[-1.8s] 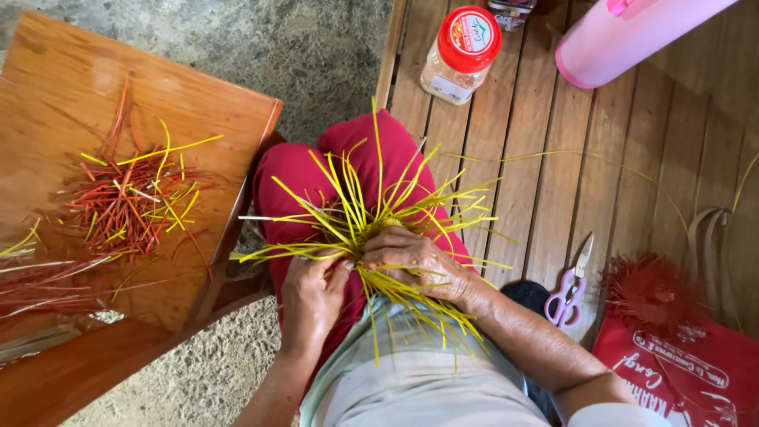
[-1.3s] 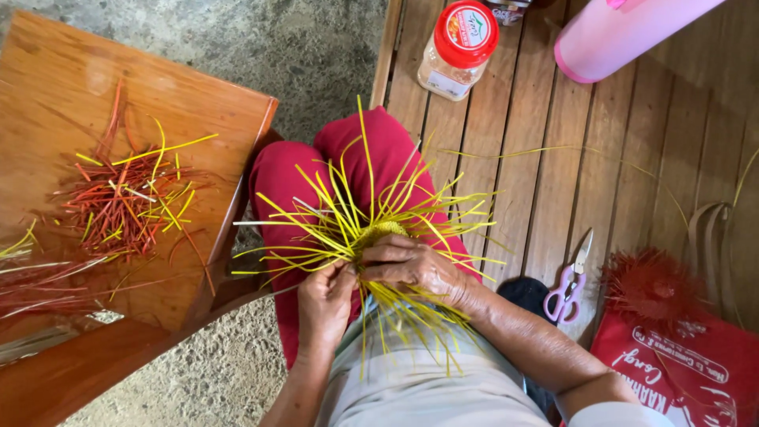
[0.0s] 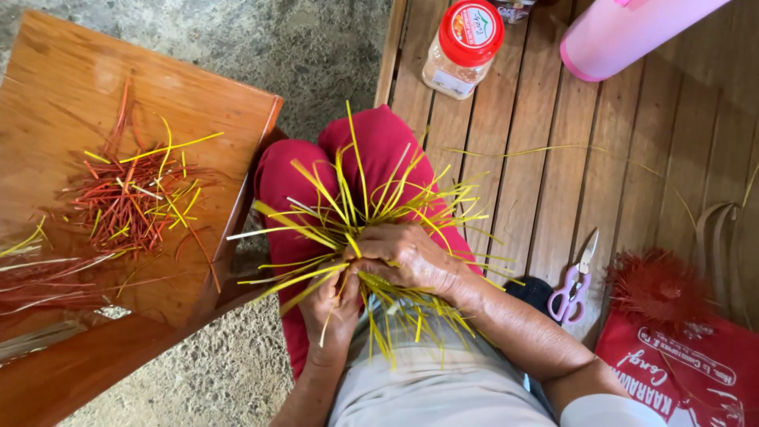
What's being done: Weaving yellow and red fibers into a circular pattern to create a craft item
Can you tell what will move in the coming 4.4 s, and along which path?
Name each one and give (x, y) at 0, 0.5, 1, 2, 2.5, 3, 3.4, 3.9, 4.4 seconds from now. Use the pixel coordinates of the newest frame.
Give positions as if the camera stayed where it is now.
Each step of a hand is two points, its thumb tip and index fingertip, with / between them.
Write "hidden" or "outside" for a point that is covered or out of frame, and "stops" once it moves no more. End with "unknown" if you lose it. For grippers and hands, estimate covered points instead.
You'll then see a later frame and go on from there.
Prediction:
right hand: (354, 267)/(348, 257) (379, 294)/(367, 288) (373, 273)/(363, 263) (363, 260)/(357, 258) (377, 293)/(367, 291) (392, 291)/(374, 281) (377, 265)/(372, 264) (369, 262)/(357, 255) (359, 262)/(343, 259)

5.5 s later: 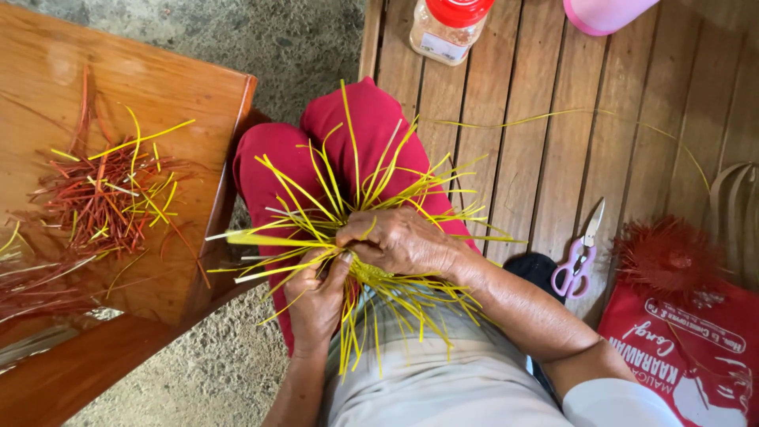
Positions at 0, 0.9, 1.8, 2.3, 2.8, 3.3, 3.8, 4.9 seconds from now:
right hand: (352, 243)/(332, 244) (353, 250)/(333, 244) (353, 256)/(342, 252) (336, 250)/(328, 245) (346, 234)/(346, 231) (348, 246)/(341, 242) (347, 252)/(340, 250) (359, 259)/(347, 253)

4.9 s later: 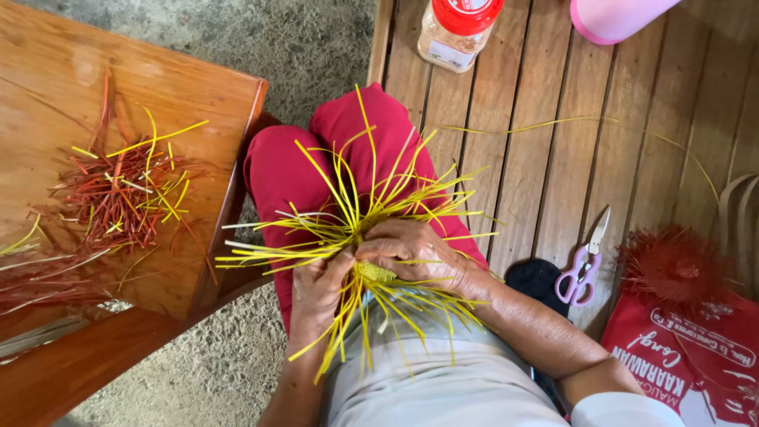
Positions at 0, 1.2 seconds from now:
yellow woven fiber craft with radiating strands: (377, 253) (361, 243)

